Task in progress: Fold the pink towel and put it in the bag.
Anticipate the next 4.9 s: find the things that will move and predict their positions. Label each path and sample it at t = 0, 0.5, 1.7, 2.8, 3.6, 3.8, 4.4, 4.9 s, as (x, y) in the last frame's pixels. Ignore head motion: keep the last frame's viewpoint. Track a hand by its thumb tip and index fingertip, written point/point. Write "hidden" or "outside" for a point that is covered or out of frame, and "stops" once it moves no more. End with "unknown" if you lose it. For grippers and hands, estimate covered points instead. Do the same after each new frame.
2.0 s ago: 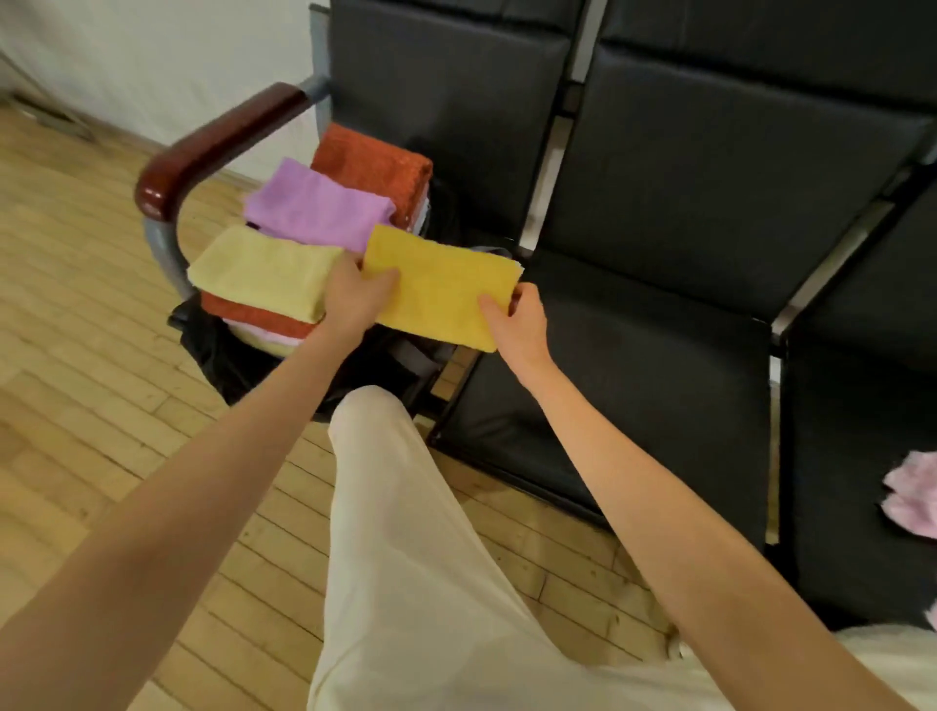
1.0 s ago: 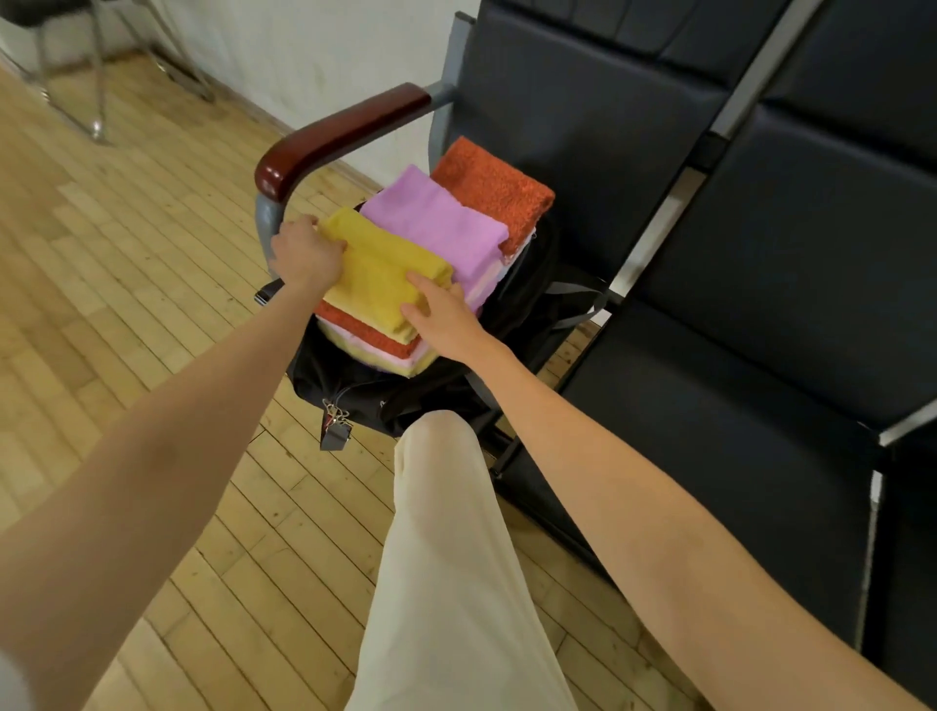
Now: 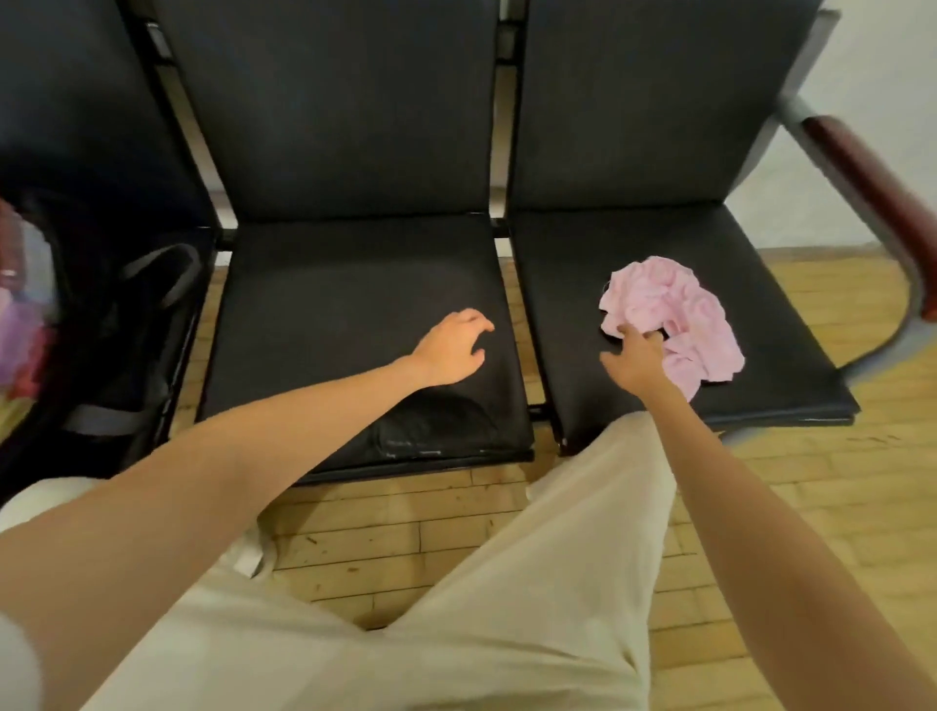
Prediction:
pink towel: (676, 318) (674, 314) (331, 359) (350, 366) (307, 371) (305, 367) (316, 343) (337, 387)
left hand: (481, 347)/(491, 323) (624, 339)/(638, 303) (198, 325)/(205, 320) (329, 362)/(335, 363) (269, 318)/(268, 332) (243, 264)/(241, 276) (137, 193)/(151, 201) (253, 319)/(262, 322)
right hand: (605, 356)/(625, 331) (659, 347)/(672, 331) (416, 300)/(411, 294) (402, 392)/(389, 368) (352, 313)/(344, 313) (350, 313)/(342, 310) (404, 303)/(396, 316) (430, 382)/(427, 366)

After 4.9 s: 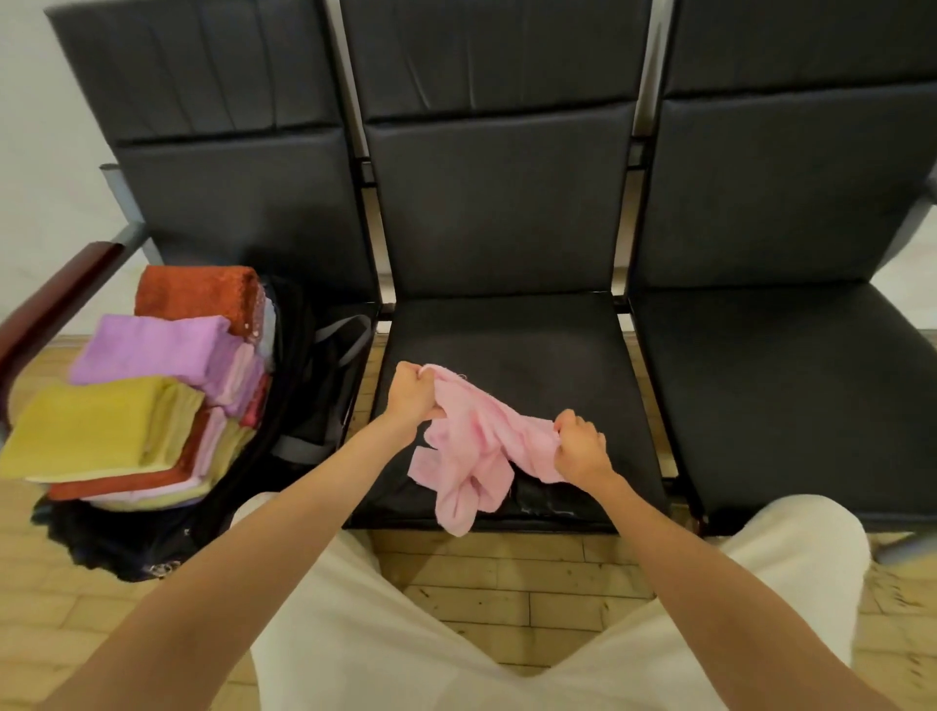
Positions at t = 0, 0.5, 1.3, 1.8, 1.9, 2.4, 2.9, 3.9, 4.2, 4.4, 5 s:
pink towel: (476, 443) (471, 441) (461, 426) (443, 428) (441, 434) (458, 420) (436, 389) (443, 369) (461, 385) (464, 375) (492, 257)
left hand: (425, 378)/(428, 381) (401, 370)/(405, 370) (396, 367)/(401, 368) (345, 387)/(341, 380) (335, 399)/(331, 394) (349, 348)/(352, 341) (320, 283)/(322, 283) (252, 229)/(262, 237) (298, 277)/(315, 284) (319, 261)/(328, 282) (354, 209)/(362, 207)
right hand: (563, 445)/(560, 429) (552, 459)/(553, 460) (441, 493)/(459, 481) (480, 479)/(494, 482) (509, 459)/(519, 471) (546, 383)/(554, 397) (537, 378)/(540, 394) (562, 317)/(576, 310) (576, 307)/(578, 304) (592, 291)/(586, 292) (629, 220)/(616, 221)

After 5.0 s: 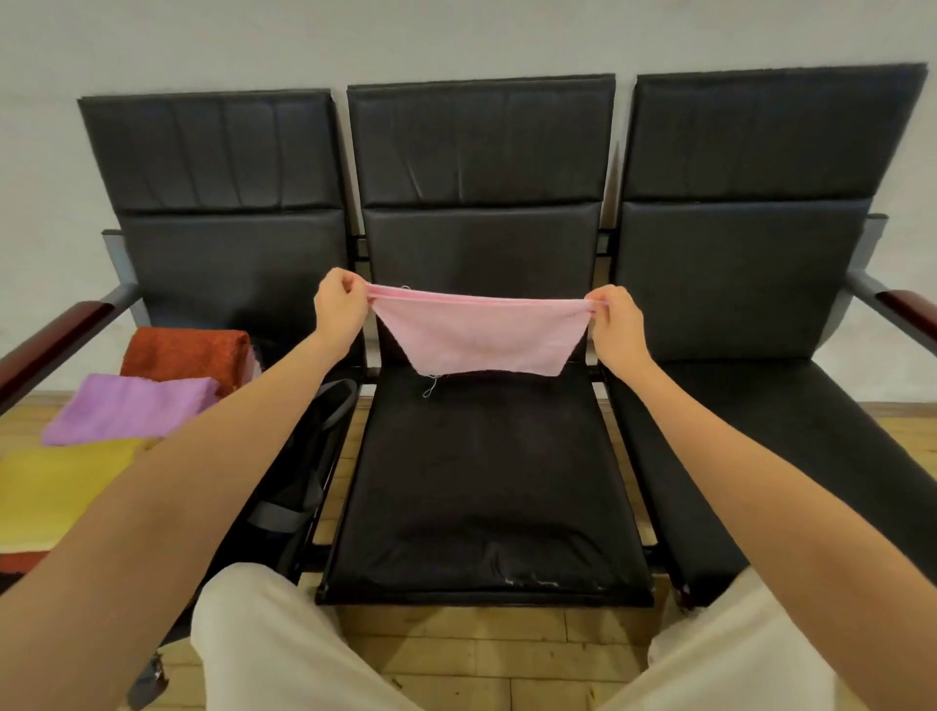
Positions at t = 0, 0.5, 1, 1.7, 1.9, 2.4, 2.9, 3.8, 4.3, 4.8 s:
pink towel: (480, 333) (475, 471) (468, 497) (463, 483) (465, 486) (487, 495) (460, 495) (443, 491) (450, 498) (462, 499)
left hand: (355, 287)/(362, 285) (358, 495)/(363, 503) (355, 563)/(352, 560) (533, 525)/(529, 528) (526, 527)/(518, 537) (545, 558)/(525, 550) (435, 560)/(415, 555) (398, 568)/(404, 542) (417, 598)/(417, 561) (422, 561)/(418, 564)
right hand: (601, 305)/(589, 305) (575, 490)/(563, 492) (553, 541)/(549, 533) (574, 461)/(573, 460) (563, 432)/(575, 432) (579, 429)/(586, 425) (487, 398)/(493, 401) (452, 499)/(448, 495) (497, 612)/(476, 587) (505, 530)/(510, 535)

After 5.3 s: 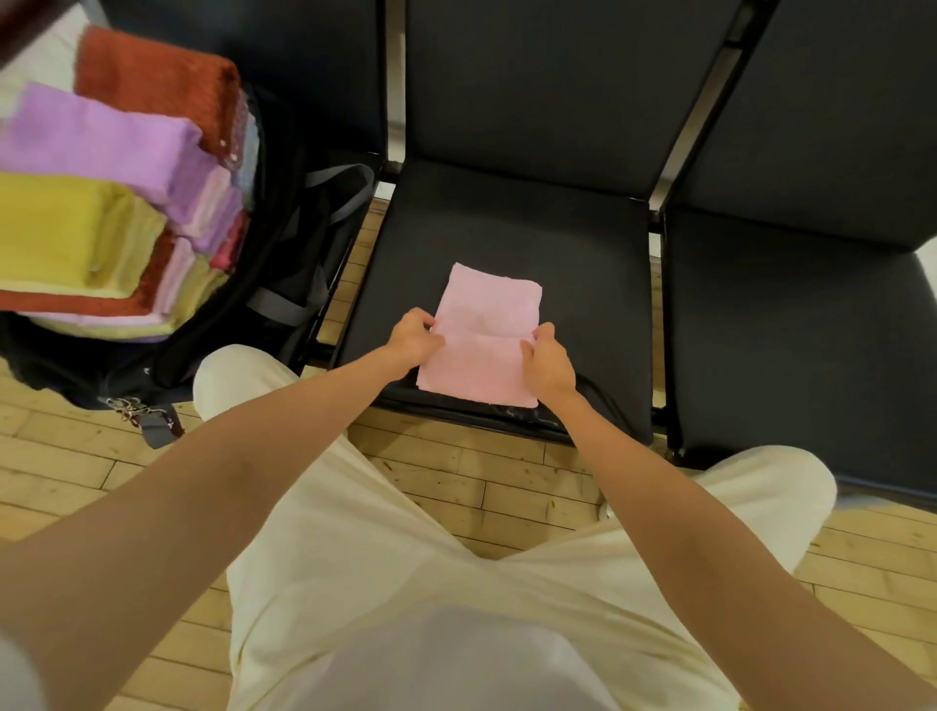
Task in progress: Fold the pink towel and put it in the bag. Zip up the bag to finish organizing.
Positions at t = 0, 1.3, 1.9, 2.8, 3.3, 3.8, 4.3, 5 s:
pink towel: (483, 336) (493, 341) (492, 339) (312, 237) (122, 111) (134, 167) (173, 192) (173, 192)
left hand: (437, 339)/(431, 325) (448, 309)/(440, 316) (458, 333)/(429, 323) (238, 229)/(208, 220) (2, 88)/outside (23, 117)/(7, 104) outside (53, 173)/(60, 171)
right hand: (529, 341)/(537, 342) (539, 325)/(536, 329) (522, 348)/(536, 344) (351, 256)/(318, 228) (159, 138)/(131, 91) (131, 151)/(124, 130) outside/(35, 63) (22, 143)/(103, 127)

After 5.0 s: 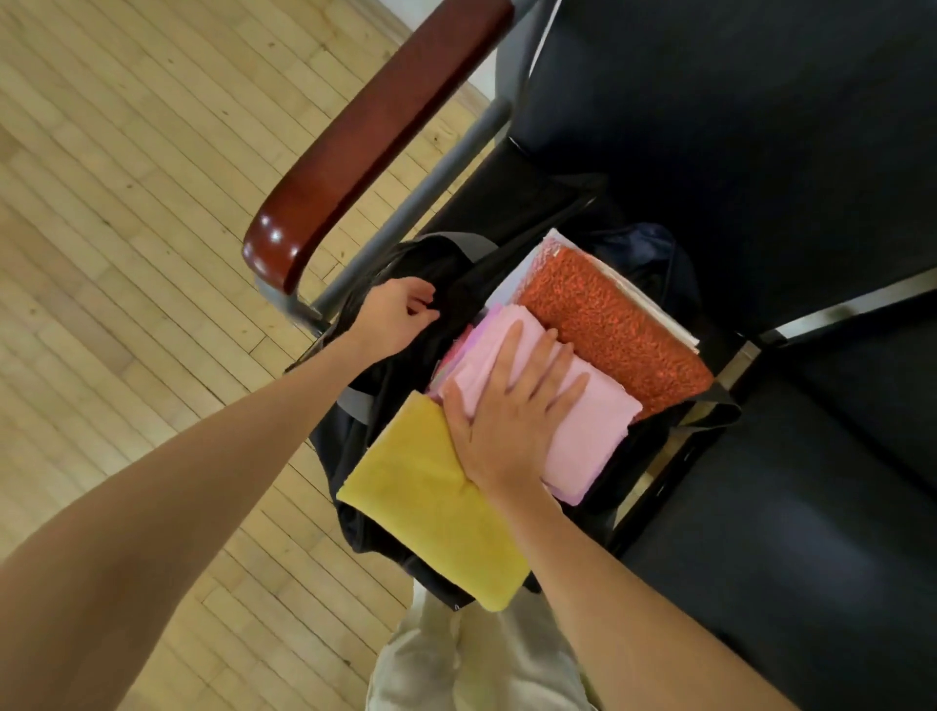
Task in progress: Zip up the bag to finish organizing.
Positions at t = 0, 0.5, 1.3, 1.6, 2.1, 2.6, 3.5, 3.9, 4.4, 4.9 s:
black duffel bag: (498, 396) (500, 389) (488, 379) (490, 373) (484, 381) (493, 388) (518, 399) (534, 394) (531, 384) (574, 390)
left hand: (433, 314)/(432, 292) (432, 280)/(436, 297) (422, 337)/(384, 243) (354, 291)/(328, 251) (334, 331)/(338, 345) (446, 298)/(433, 271) (560, 276)/(566, 270) (647, 393)/(597, 281) (597, 341)/(579, 277) (599, 337)/(579, 273)
right hand: (455, 374)/(521, 331) (454, 363)/(519, 324) (449, 356)/(512, 319) (416, 387)/(510, 315) (406, 434)/(505, 344) (467, 400)/(512, 328) (579, 361)/(573, 327) (722, 328)/(718, 321) (650, 300)/(670, 308) (706, 331)/(712, 358)

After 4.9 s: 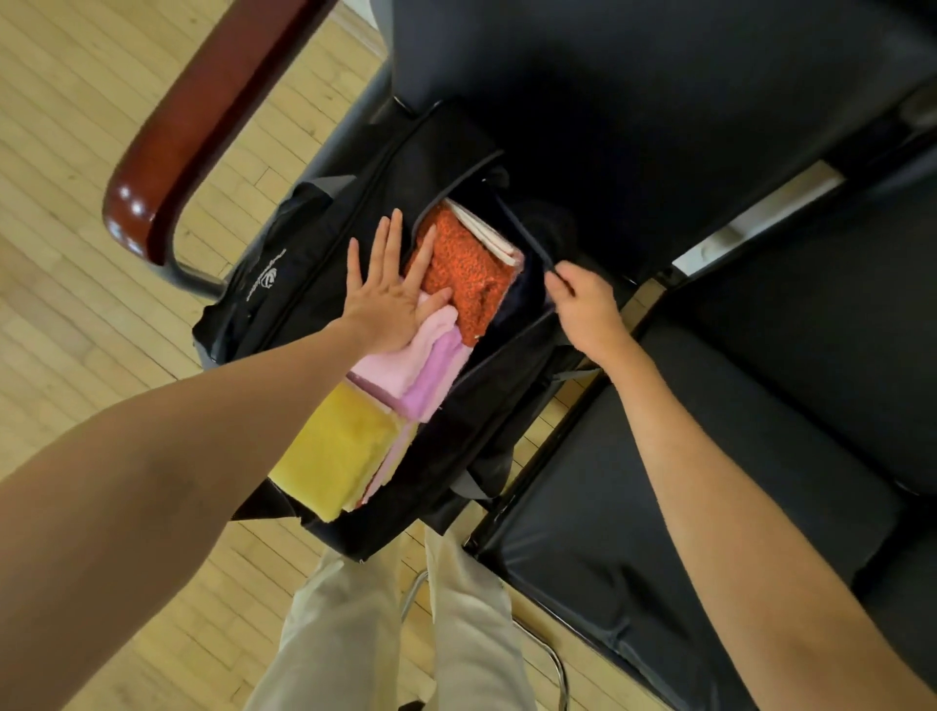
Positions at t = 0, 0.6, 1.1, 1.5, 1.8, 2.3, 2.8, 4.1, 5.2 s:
black duffel bag: (398, 337) (356, 346) (351, 352) (363, 350) (358, 363) (344, 338) (354, 334) (395, 291) (397, 287)
left hand: (449, 288)/(429, 227) (416, 301)/(436, 272) (391, 500)/(424, 489) (420, 513)/(406, 514) (366, 534)/(344, 542) (241, 398)/(234, 396) (346, 212)/(355, 219) (496, 135)/(482, 112) (484, 101)/(486, 95)
right hand: (549, 276)/(554, 302) (463, 184)/(482, 218) (488, 209)/(497, 241) (478, 228)/(487, 240) (480, 240)/(487, 247) (408, 198)/(419, 192) (496, 186)/(499, 157) (513, 123)/(511, 160) (536, 116)/(517, 129)

